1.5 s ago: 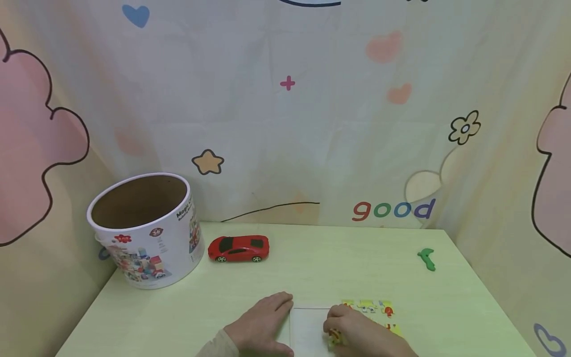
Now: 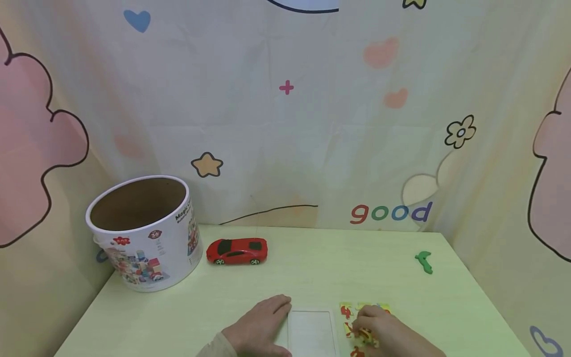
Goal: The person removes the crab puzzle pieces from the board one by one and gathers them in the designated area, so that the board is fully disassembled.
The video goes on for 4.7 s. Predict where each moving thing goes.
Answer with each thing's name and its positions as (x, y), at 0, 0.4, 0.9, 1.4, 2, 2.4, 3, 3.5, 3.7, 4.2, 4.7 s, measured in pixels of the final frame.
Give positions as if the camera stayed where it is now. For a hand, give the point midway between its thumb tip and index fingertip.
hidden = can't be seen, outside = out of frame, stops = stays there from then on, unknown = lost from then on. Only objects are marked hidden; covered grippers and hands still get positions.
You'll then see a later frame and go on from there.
yellow and orange crab puzzle piece: (366, 336) (372, 338) (380, 345) (389, 348) (395, 350) (400, 353) (403, 355) stops
right hand: (354, 334) (357, 334) (366, 341) (370, 344) (379, 347) (383, 349) stops

